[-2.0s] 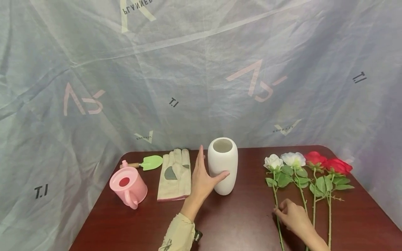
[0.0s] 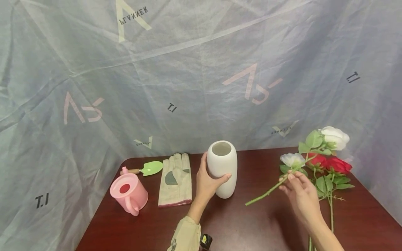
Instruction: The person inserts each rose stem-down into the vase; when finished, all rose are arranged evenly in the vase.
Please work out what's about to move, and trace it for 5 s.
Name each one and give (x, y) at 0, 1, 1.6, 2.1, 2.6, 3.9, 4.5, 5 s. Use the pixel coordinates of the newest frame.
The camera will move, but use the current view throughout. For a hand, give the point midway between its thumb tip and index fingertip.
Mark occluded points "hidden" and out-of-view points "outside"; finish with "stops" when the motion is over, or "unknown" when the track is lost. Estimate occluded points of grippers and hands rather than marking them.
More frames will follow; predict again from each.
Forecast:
white rose: (301, 164) (300, 141) (299, 125) (289, 123) (271, 121) (247, 121) (224, 126) (216, 142)
right hand: (290, 175) (283, 146) (274, 133) (263, 132) (250, 134) (235, 142) (225, 147) (238, 138)

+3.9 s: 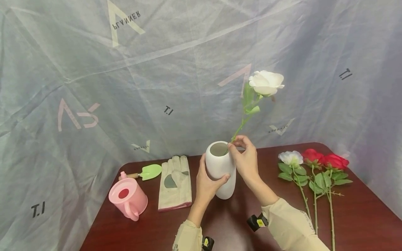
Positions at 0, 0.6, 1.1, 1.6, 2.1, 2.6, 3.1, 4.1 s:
white rose: (244, 121) (222, 127) (214, 143) stops
pale blue-white rose: (301, 187) (301, 187) (301, 187) (301, 187) (301, 187) (301, 187) (294, 183) (289, 184)
right hand: (233, 142) (223, 148) (235, 139) (302, 182) (318, 206) (304, 193) (303, 198) (290, 194)

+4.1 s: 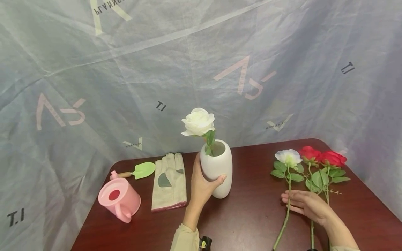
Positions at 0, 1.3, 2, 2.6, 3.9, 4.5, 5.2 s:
pale blue-white rose: (290, 187) (288, 166) (284, 145) (277, 134) (247, 121) (226, 136) (226, 136)
right hand: (288, 193) (288, 167) (282, 146) (274, 135) (233, 131) (235, 138) (285, 180)

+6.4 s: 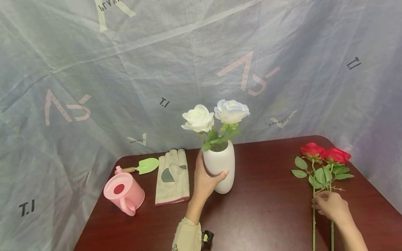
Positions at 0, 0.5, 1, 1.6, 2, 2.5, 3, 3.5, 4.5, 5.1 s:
red rose: (313, 183) (313, 184) (311, 185) (306, 178) (297, 174) (294, 165) (292, 139) (302, 132) (284, 122) (265, 113)
right hand: (319, 197) (313, 199) (310, 195) (306, 189) (297, 184) (291, 174) (284, 148) (286, 136) (259, 131) (238, 134)

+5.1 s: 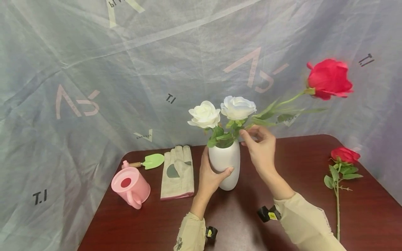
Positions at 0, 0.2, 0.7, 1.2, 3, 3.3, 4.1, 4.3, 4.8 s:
red rose: (272, 110) (258, 109) (236, 132) stops
red rose: (337, 185) (337, 185) (337, 185) (337, 185) (339, 188) (339, 189) (340, 182) (340, 180) (335, 174)
right hand: (244, 132) (238, 136) (247, 147) (294, 175) (336, 197) (334, 195) unknown

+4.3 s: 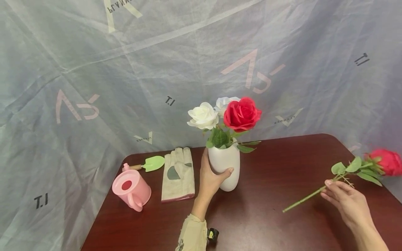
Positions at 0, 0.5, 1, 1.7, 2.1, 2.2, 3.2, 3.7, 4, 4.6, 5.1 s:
red rose: (339, 177) (334, 172) (313, 160) (310, 149) (311, 141) (309, 141) (305, 142) (303, 148) (302, 142) (296, 127) (284, 119)
right hand: (329, 184) (317, 182) (293, 166) (285, 144) (281, 140) (279, 140) (265, 142) (259, 147) (258, 143) (253, 139) (246, 138)

